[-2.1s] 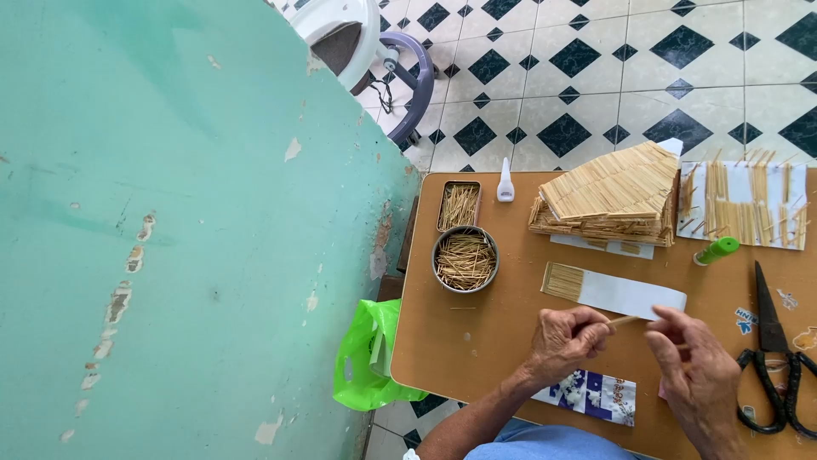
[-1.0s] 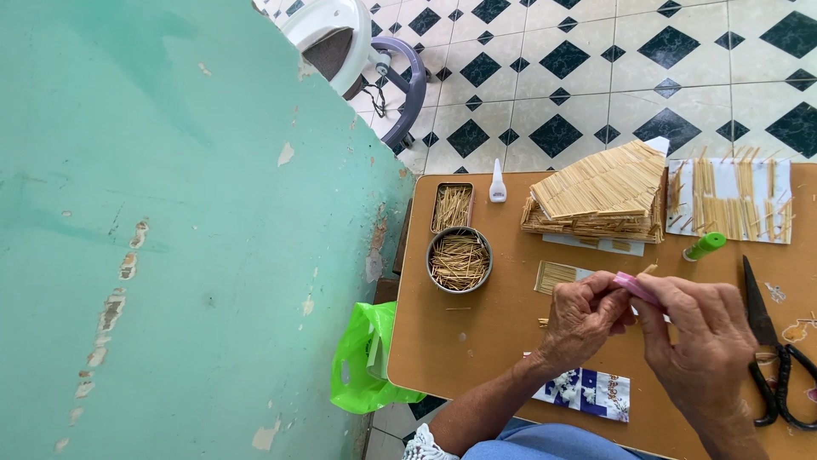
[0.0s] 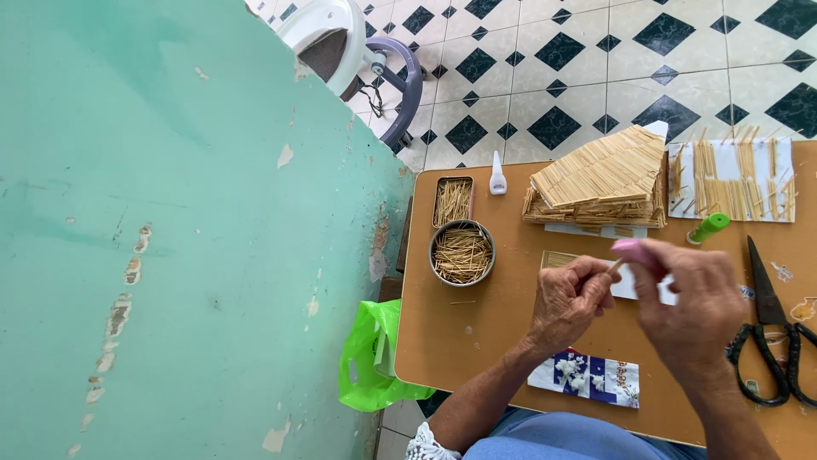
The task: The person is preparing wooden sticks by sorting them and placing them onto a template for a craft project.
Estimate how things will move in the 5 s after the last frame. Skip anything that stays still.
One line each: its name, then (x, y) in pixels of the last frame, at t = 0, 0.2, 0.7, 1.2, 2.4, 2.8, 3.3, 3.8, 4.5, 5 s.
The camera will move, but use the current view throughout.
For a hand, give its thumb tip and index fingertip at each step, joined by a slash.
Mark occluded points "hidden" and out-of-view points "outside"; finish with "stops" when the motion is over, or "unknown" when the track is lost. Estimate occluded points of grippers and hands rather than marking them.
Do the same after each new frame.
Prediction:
pink sanding block: (640, 254) (644, 260) (651, 315) (653, 308) (684, 304) (694, 302) (654, 312) (694, 297) (671, 321) (727, 300)
small bunch of wooden sticks: (614, 267) (610, 264) (643, 295) (639, 328) (642, 295) (648, 302) (642, 295) (644, 308) (647, 307) (650, 320)
left hand: (612, 275)/(618, 276) (606, 273)/(614, 276) (627, 310)/(635, 317) (631, 333)/(643, 338) (634, 307)/(638, 302) (636, 313)/(640, 310) (630, 313)/(638, 307) (631, 319)/(638, 318) (636, 317)/(641, 319) (638, 328)/(641, 331)
right hand: (629, 256)/(648, 242) (631, 258)/(654, 252) (656, 303)/(630, 279) (652, 332)/(636, 315) (662, 293)/(683, 287) (679, 282)/(691, 283) (640, 307)/(657, 297) (673, 284)/(696, 279) (648, 315)/(672, 305) (706, 280)/(726, 265)

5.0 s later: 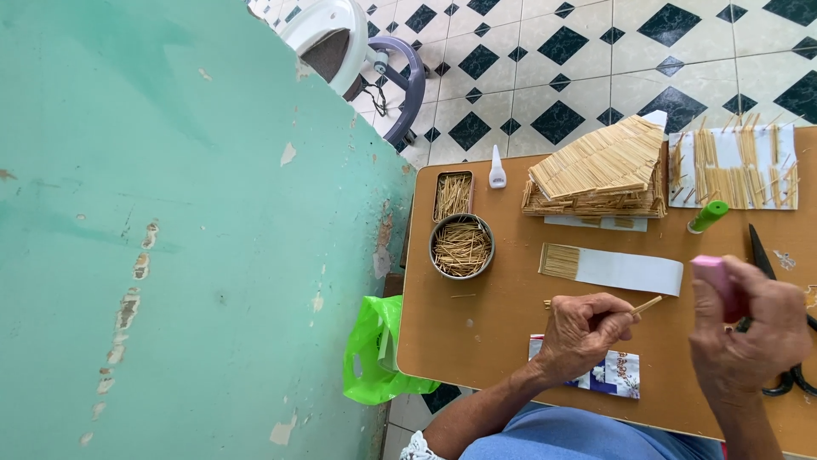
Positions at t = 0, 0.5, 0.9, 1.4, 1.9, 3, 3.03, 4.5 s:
pink sanding block: (719, 284) (672, 295) (652, 307) (680, 277) (652, 291) (709, 269) (692, 276) (670, 252)
small bunch of wooden sticks: (645, 307) (641, 303) (643, 324) (627, 286) (628, 290) (632, 290) (632, 288) hidden
left hand: (633, 315)/(636, 319) (629, 312)/(639, 319) (631, 329)/(642, 337) (618, 298)/(627, 305) (622, 296)/(633, 304) (620, 297)/(628, 310) (622, 296)/(630, 309) (628, 262)/(626, 270)
right hand: (699, 266)/(720, 251) (670, 295)/(663, 269) (656, 317)/(640, 310) (676, 281)/(698, 247) (636, 290)/(653, 274) (697, 275)/(701, 256) (684, 283)/(685, 263) (652, 269)/(652, 266)

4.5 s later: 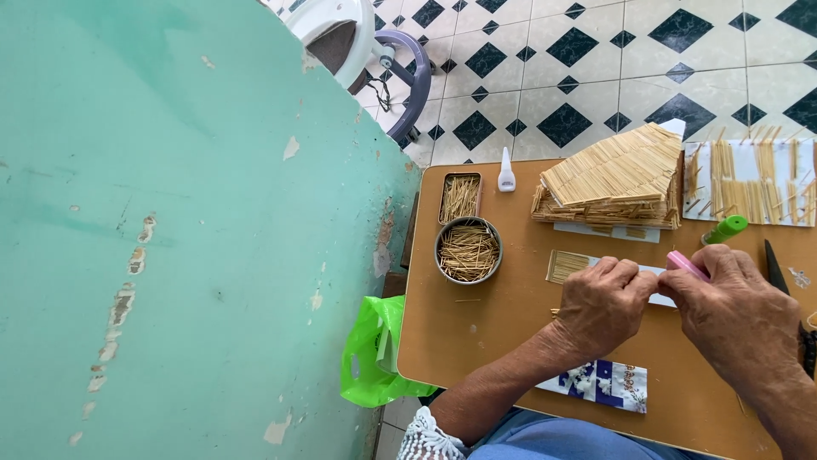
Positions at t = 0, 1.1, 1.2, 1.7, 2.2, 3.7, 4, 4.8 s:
pink sanding block: (687, 266) (655, 256) (703, 237) (674, 241) (646, 245) (688, 264) (684, 273) (680, 357)
small bunch of wooden sticks: hidden hidden (643, 253) (645, 248) (642, 254) (659, 273) (664, 280) (734, 209)
left hand: (646, 275)/(643, 283) (637, 263)/(635, 270) (626, 260)/(625, 265) (626, 258)/(628, 267) (638, 268)/(639, 264) (651, 282)/(652, 292) (658, 287)/(660, 291) (726, 230)/(731, 219)
right hand: (668, 282)/(667, 279) (649, 261)/(660, 241) (694, 233)/(713, 214) (653, 253)/(636, 229) (638, 260)/(633, 251) (672, 264)/(685, 253) (668, 271)/(687, 256) (689, 351)/(692, 330)

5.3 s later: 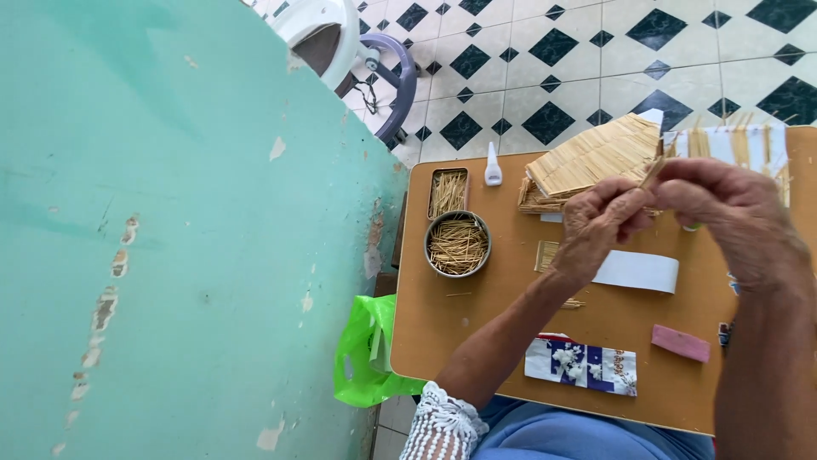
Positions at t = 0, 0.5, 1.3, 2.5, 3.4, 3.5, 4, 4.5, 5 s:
small bunch of wooden sticks: (652, 174) (642, 200) hidden hidden (665, 219) (653, 216) (638, 213) (609, 210) (579, 206)
left hand: (645, 197)/(648, 196) (643, 215)/(645, 204) (662, 244)/(671, 240) (672, 237)/(677, 229) (661, 239)/(664, 226) (656, 235)/(659, 228) (639, 232)/(642, 227) (628, 242)/(629, 238) (583, 217)/(588, 210)
right hand: (658, 189)/(649, 174) (636, 208)/(639, 196) (699, 245)/(702, 237) (709, 236)/(718, 223) (664, 227)/(668, 218) (653, 223)/(657, 213) (638, 220)/(636, 212) (622, 224)/(623, 217) (559, 301)/(562, 290)

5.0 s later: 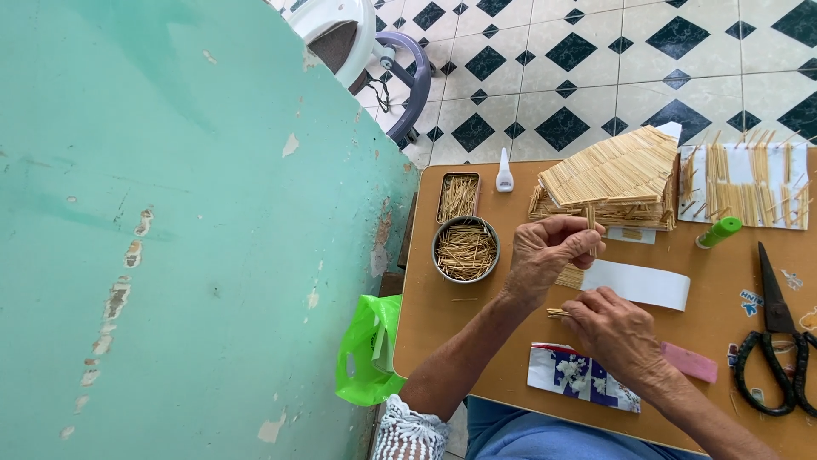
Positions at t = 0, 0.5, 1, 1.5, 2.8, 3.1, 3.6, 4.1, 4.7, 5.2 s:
small bunch of wooden sticks: (591, 224) (588, 212) (592, 210) (594, 213) (574, 259) (543, 268) stops
few loose wooden sticks: hidden hidden hidden hidden (602, 307) (575, 307) (562, 305) (571, 291) (567, 289) (562, 301)
left hand: (595, 235)/(600, 228) (596, 223)/(595, 218) (599, 222)/(600, 216) (601, 223)/(602, 220) (580, 276)/(583, 268) (547, 285)/(550, 279) stops
right hand: (564, 315)/(568, 305) (573, 310)/(576, 314) (573, 308)/(574, 314) (574, 320)/(559, 309) (620, 324)/(611, 307) (592, 325)/(588, 307) (579, 321)/(574, 312) (584, 300)/(585, 293) (604, 307)/(583, 292) (589, 309)/(581, 296)

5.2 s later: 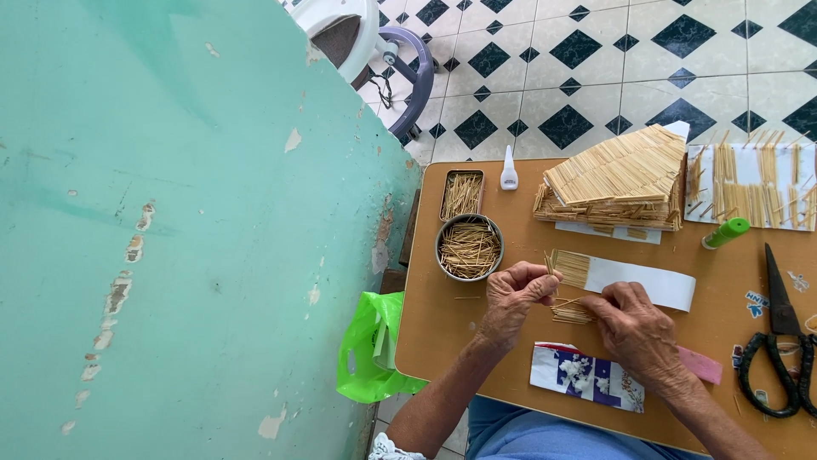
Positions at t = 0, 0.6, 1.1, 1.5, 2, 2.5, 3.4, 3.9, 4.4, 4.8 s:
small bunch of wooden sticks: (550, 266) (562, 268) (554, 262) (548, 263) (553, 292) (567, 303) (548, 290) (545, 286) (560, 288) (575, 289)
left hand: (556, 280)/(558, 275) (566, 282)/(566, 275) (562, 274)/(558, 270) (554, 276)/(553, 271) (556, 303)/(566, 303) (571, 315)/(571, 306) (554, 302)/(556, 301) (553, 299)/(559, 293) (565, 299)/(567, 293) (580, 300)/(579, 293)
right hand: (595, 311)/(587, 297) (575, 302)/(584, 293) (578, 298)/(588, 301) (588, 308)/(588, 313) (585, 308)/(581, 319) (582, 309)/(577, 318) (584, 312)/(588, 310) (567, 322)/(563, 318) (578, 316)/(577, 323) (589, 316)/(588, 325)

